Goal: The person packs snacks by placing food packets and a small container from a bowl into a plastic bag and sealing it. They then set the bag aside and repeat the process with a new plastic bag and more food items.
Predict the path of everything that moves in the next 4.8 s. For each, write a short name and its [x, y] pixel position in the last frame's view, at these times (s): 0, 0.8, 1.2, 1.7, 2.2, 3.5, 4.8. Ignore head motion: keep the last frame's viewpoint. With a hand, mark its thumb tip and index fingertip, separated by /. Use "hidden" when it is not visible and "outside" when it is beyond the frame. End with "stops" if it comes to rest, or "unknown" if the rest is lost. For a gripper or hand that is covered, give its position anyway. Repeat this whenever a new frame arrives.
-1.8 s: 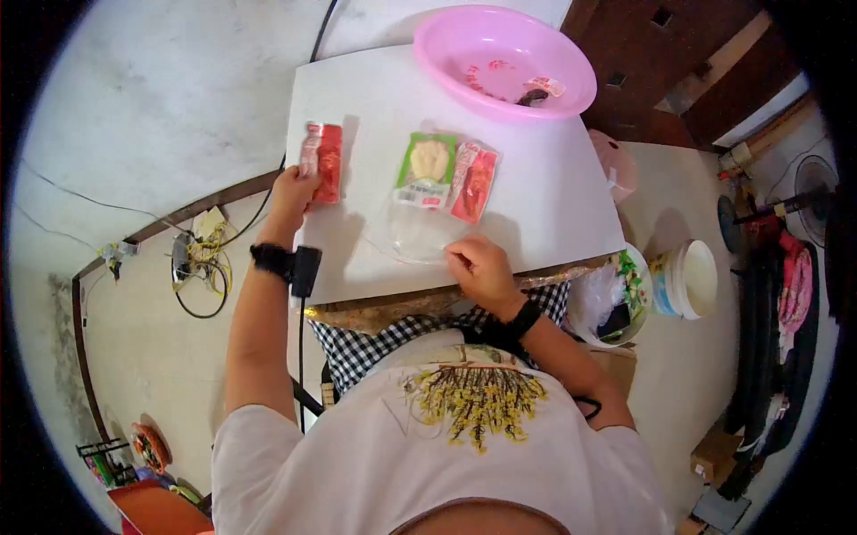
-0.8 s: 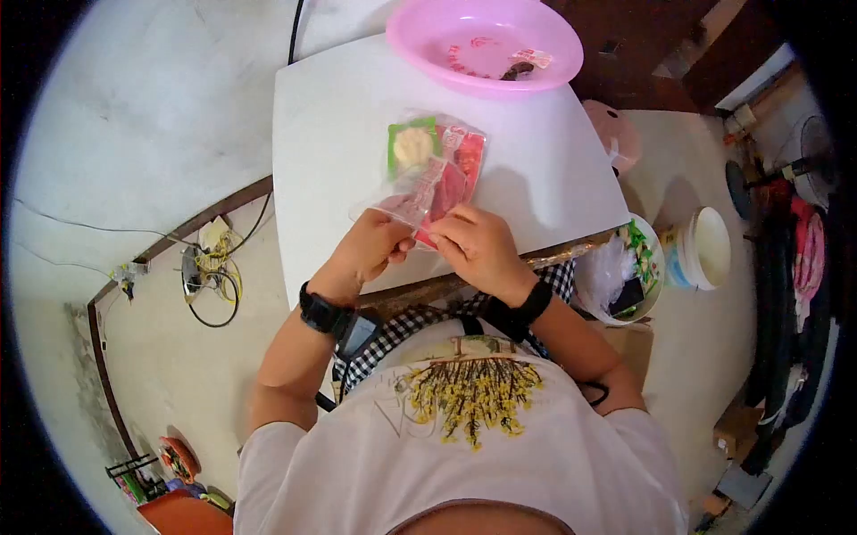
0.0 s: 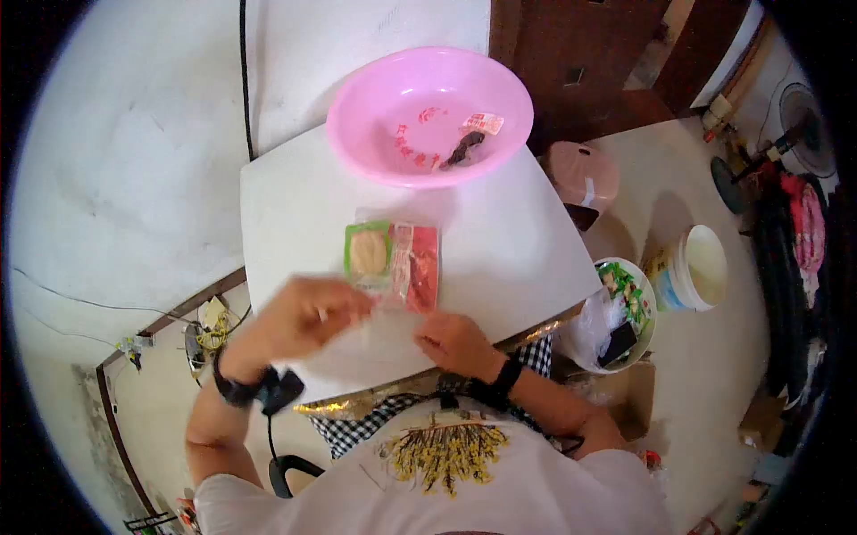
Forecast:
red snack packet: [415, 267] [415, 267] [415, 267] [415, 267] [415, 267] [415, 267] [417, 347]
clear packet of dark snack with red label: [467, 144] [476, 134] [347, 133] [338, 412] [353, 348] [352, 288] [329, 350]
clear zip bag with snack packets: [390, 284] [398, 278] [388, 283] [372, 298] [365, 308] [363, 307] [340, 378]
left hand: [358, 320]/[374, 309] [463, 158]/[449, 156] [327, 192]/[321, 189] [300, 423]/[305, 411] [338, 377]/[342, 368] [322, 371]/[331, 357] [252, 336]/[250, 329]
right hand: [421, 341]/[422, 338] [427, 345]/[427, 341] [422, 343]/[423, 338] [413, 331]/[414, 327] [401, 346]/[400, 341] [412, 374]/[397, 366] [428, 321]/[433, 323]

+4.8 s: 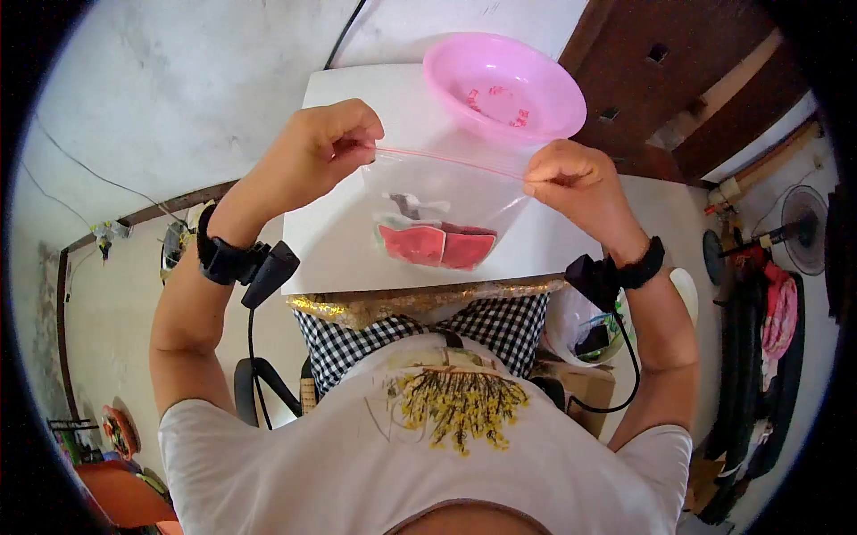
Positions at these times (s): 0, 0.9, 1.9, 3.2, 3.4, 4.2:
red snack packet: [466, 246] [474, 242] [467, 241] [431, 224] [434, 224] hidden
clear packet of dark snack with red label: [408, 209] [415, 208] [403, 209] [374, 202] [377, 202] hidden
clear zip bag with snack packets: [439, 214] [435, 208] [417, 211] [406, 193] [412, 193] [636, 379]
left hand: [365, 155]/[373, 144] [361, 163]/[365, 165] [350, 172]/[350, 170] [337, 141]/[342, 150] [339, 142]/[342, 151] [440, 226]/[449, 211]
right hand: [530, 184]/[535, 185] [499, 166]/[494, 172] [490, 161]/[488, 163] [472, 168]/[479, 163] [491, 173]/[496, 169] [664, 385]/[664, 381]

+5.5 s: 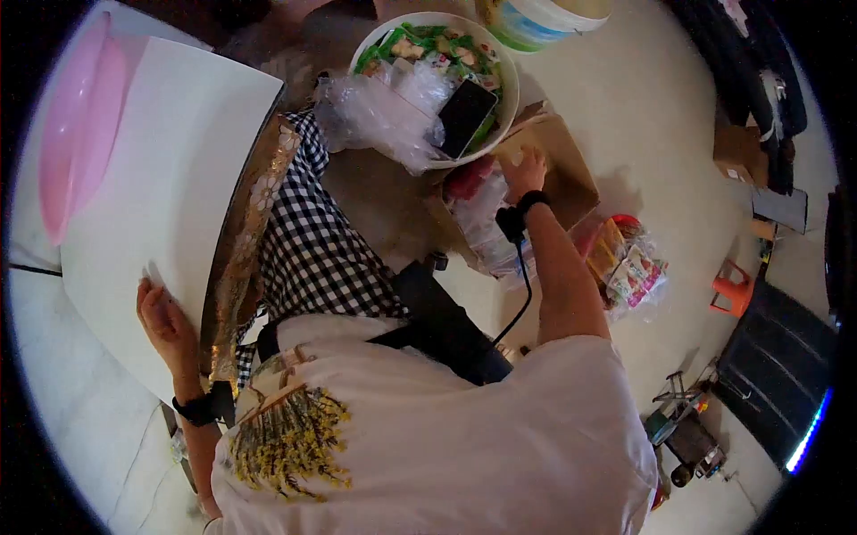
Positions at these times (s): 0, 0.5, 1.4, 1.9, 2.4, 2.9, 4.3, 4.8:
clear zip bag with snack packets: [477, 187] [458, 199] [447, 204] hidden hidden hidden hidden hidden
open cardboard box: [520, 191] [520, 191] [521, 195] [519, 191] [519, 209] [524, 227] [488, 240] [463, 234]
right hand: [498, 160]/[521, 145] [455, 185]/[463, 173] [443, 190]/[448, 178] [429, 190]/[436, 178] [455, 260]/[463, 247] [470, 212]/[478, 210] [497, 156]/[506, 148] [367, 105]/[387, 86]

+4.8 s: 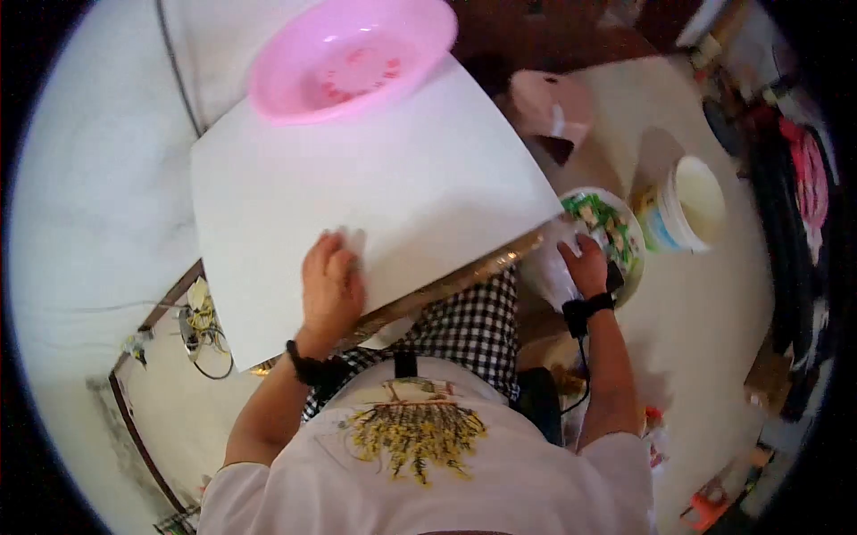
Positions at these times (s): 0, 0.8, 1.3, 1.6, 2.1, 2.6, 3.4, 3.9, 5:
empty clear zip bag: hidden hidden hidden hidden [569, 255] [562, 255] [645, 203] [397, 254] [334, 252]
left hand: [349, 273]/[350, 256] [349, 270]/[352, 252] [351, 266]/[354, 253] [351, 267]/[355, 253] [348, 267]/[352, 252] [348, 267]/[352, 253] [357, 266]/[354, 232] [313, 255]/[330, 221] [239, 239]/[247, 242]
right hand: [563, 247]/[577, 240] [534, 275]/[562, 230] [545, 278]/[570, 237] [569, 269]/[604, 252] [592, 271]/[604, 272] [575, 248]/[578, 248] [685, 184]/[673, 188] [450, 152]/[439, 171] [389, 213]/[397, 226]

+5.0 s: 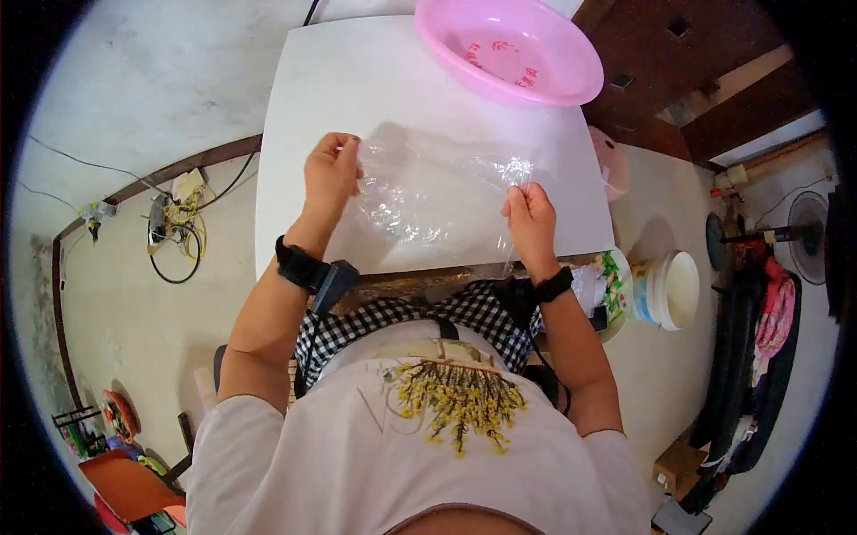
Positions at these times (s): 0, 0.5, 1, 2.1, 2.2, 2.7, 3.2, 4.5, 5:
empty clear zip bag: hidden hidden hidden hidden hidden [573, 283] [578, 285] [490, 184] [443, 187]
left hand: [356, 137]/[358, 145] [374, 169]/[361, 121] [412, 262]/[431, 212] [454, 248]/[472, 191] [454, 247]/[475, 193] [447, 244]/[473, 192] [451, 242]/[475, 191] [445, 162]/[403, 127] [370, 164]/[370, 165]
right hand: [513, 190]/[511, 203] [509, 187]/[510, 197] [495, 204]/[510, 167] [531, 252]/[559, 209] [600, 250]/[615, 233] [585, 289]/[591, 294] [605, 278]/[605, 282] [538, 173]/[528, 172] [501, 187]/[492, 189]

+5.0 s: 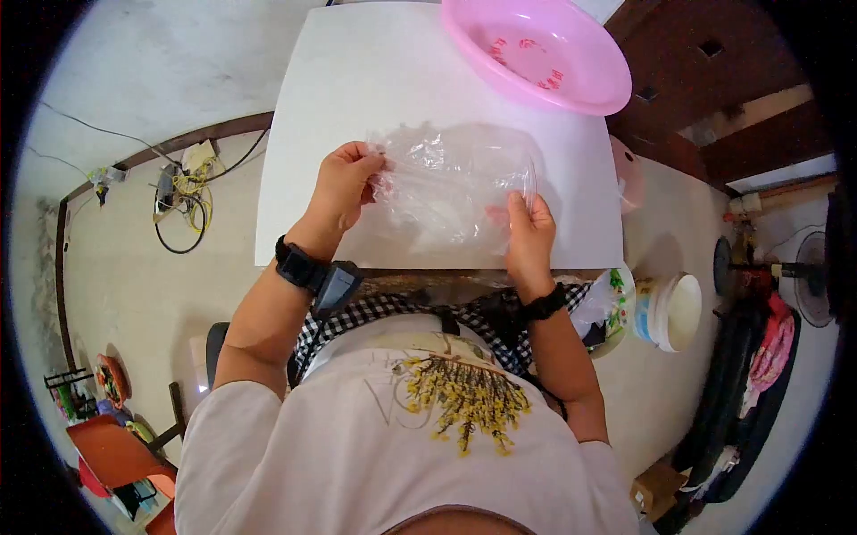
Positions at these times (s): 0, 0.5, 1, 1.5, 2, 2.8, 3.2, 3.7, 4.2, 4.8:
empty clear zip bag: [455, 187] [464, 183] [447, 180] [463, 190] [462, 185] [437, 184] stops
empty clear zip bag: hidden hidden hidden hidden hidden hidden [582, 296] [594, 298] [653, 286] [566, 239]
left hand: [381, 157]/[381, 157] [389, 162]/[379, 145] [368, 147]/[366, 128] [414, 158]/[431, 125] [475, 228]/[494, 184] [472, 222]/[501, 184] [474, 222]/[501, 182] [473, 221]/[501, 182] [472, 222]/[500, 181] [516, 200]/[514, 147]
right hand: [515, 194]/[506, 195] [522, 200]/[515, 201] [512, 209]/[517, 206] [504, 216]/[537, 190] [496, 223]/[530, 187] [610, 257]/[610, 248] [607, 289]/[610, 301] [621, 292]/[618, 297] [657, 305]/[665, 298] [615, 208]/[598, 185]

